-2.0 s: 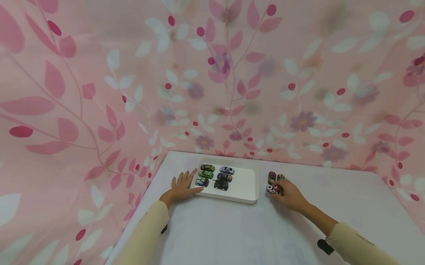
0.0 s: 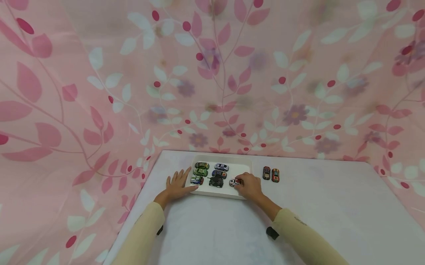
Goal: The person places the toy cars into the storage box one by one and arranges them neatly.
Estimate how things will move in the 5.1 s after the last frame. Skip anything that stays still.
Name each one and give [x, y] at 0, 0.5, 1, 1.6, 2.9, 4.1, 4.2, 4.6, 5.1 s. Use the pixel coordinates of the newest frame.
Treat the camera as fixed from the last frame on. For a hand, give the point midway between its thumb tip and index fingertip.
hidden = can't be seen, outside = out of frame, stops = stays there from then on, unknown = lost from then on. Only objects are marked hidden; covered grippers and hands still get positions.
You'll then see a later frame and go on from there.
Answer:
right hand: [233, 183] [233, 184] [234, 184] [232, 181] [267, 172] [277, 177] [276, 176] [273, 176] [273, 178]

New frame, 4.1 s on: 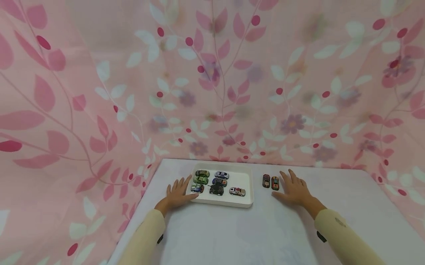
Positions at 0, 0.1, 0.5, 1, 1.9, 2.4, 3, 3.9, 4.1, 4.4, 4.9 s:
orange toy car: [275, 183] [275, 183] [275, 183] [276, 183] [280, 178] [254, 167] [240, 175] [238, 179] stops
right hand: [277, 183] [275, 183] [273, 183] [272, 184] [277, 180] [252, 170] [237, 175] [235, 178] stops

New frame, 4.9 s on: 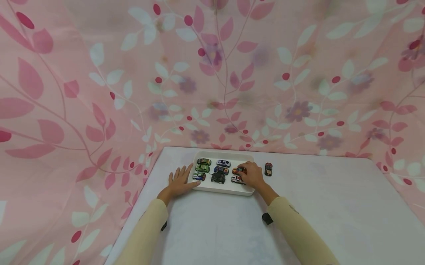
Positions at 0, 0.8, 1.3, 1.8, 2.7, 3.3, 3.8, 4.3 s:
dark red and black toy car: [268, 169] [268, 169] [268, 169] [268, 169] [268, 169] [268, 169] [265, 165] [254, 153]
right hand: [237, 171] [238, 168] [247, 157] [274, 160] [268, 168] [264, 166] [266, 168] [253, 156]

